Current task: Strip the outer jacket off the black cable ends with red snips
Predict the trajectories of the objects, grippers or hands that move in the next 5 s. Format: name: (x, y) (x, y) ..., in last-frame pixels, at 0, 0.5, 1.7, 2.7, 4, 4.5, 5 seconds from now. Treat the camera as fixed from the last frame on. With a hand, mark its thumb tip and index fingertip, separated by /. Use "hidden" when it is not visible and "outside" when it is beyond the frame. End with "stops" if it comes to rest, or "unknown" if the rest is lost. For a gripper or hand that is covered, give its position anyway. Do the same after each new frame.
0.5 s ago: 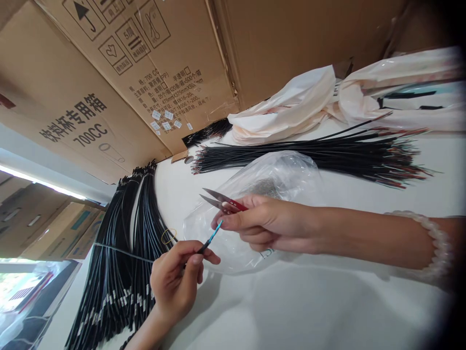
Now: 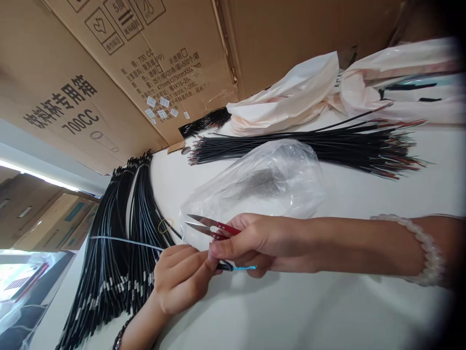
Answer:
red snips: (216, 229) (229, 181) (235, 187) (231, 207) (235, 211) stops
black cable with stripped end: (154, 248) (136, 258) (133, 257) (137, 256) (139, 254) stops
left hand: (213, 260)/(218, 265) (199, 239)/(202, 239) (190, 232)/(190, 228) (187, 230)/(189, 226) (188, 230)/(195, 230) stops
right hand: (198, 262)/(236, 255) (203, 202)/(224, 211) (212, 201)/(222, 189) (233, 206)/(241, 207) (230, 218)/(234, 201) (226, 217)/(233, 201) (226, 215)/(234, 201)

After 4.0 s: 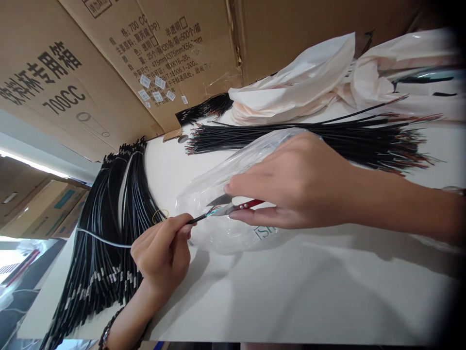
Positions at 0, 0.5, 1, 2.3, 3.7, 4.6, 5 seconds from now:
red snips: (237, 203) (232, 205) (235, 204) (251, 201) (257, 198) (245, 251) (239, 243)
black cable with stripped end: (130, 247) (129, 247) (132, 246) (138, 268) (87, 312) (81, 312) (71, 316)
left hand: (185, 222)/(193, 222) (184, 222)/(192, 221) (187, 223)/(195, 222) (229, 219)/(220, 223) (211, 237)/(208, 244) (202, 241)/(204, 244) (197, 244)/(199, 241)
right hand: (232, 211)/(236, 192) (229, 210)/(235, 193) (228, 208)/(237, 193) (267, 198)/(270, 198) (237, 254)/(275, 230) (271, 211)/(267, 230) (260, 208)/(252, 223)

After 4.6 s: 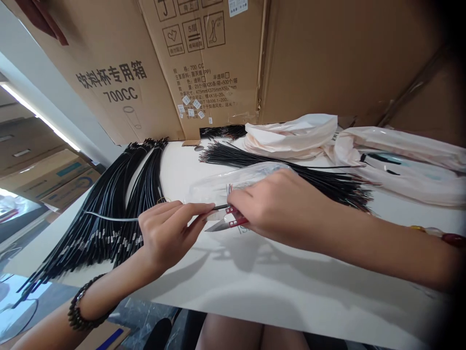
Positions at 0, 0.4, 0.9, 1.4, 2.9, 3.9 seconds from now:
red snips: (232, 221) (228, 218) (234, 200) (236, 175) (236, 189) (295, 119)
black cable with stripped end: (137, 220) (133, 219) (132, 214) (119, 216) (147, 215) (139, 212)
left hand: (207, 209)/(208, 212) (204, 209)/(207, 208) (206, 197)/(202, 199) (200, 194)/(193, 194) (202, 207)/(202, 208) (203, 203)/(199, 204)
right hand: (252, 201)/(248, 212) (247, 200)/(240, 209) (229, 208)/(228, 202) (218, 189)/(239, 199) (231, 206)/(255, 203) (290, 122)/(297, 117)

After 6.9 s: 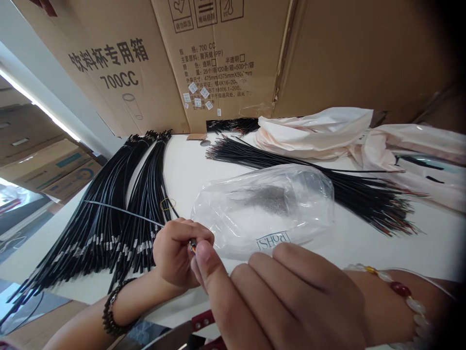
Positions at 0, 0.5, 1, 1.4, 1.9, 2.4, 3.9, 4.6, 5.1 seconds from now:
red snips: (197, 329) (257, 209) (248, 234) (246, 242) (252, 248) (259, 253) (263, 237) (263, 190) (258, 195)
black cable with stripped end: (157, 224) (166, 220) (167, 220) (167, 220) (169, 220) (175, 218) (179, 210) (201, 95) (189, 111)
left hand: (208, 238)/(209, 242) (217, 244)/(218, 244) unknown
right hand: (217, 261)/(217, 303) (249, 215)/(247, 214) (238, 256)/(253, 244) (235, 266)/(253, 251) (239, 262)/(251, 257) (252, 266)/(256, 253) (255, 251)/(267, 247) (273, 187)/(276, 195) (272, 194)/(273, 204)

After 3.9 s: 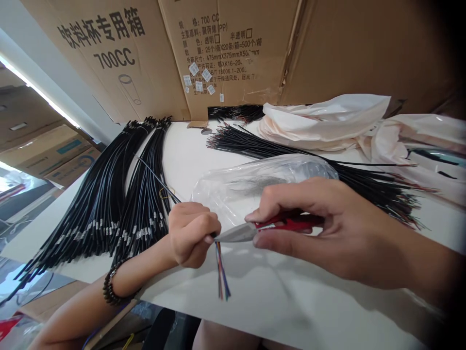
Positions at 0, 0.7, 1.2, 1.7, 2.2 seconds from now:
red snips: (262, 227) (264, 179) (259, 186) (276, 186) (268, 185)
black cable with stripped end: (175, 197) (199, 70) (187, 91) (163, 104) (88, 191)
left hand: (218, 236)/(216, 240) (251, 153)/(231, 157) (245, 170)/(229, 177) (241, 173)/(233, 176) (209, 183)/(215, 188)
right hand: (253, 242)/(266, 238) (276, 176)/(278, 185) (274, 184)/(274, 195) (294, 188)/(291, 193) (259, 190)/(248, 174)

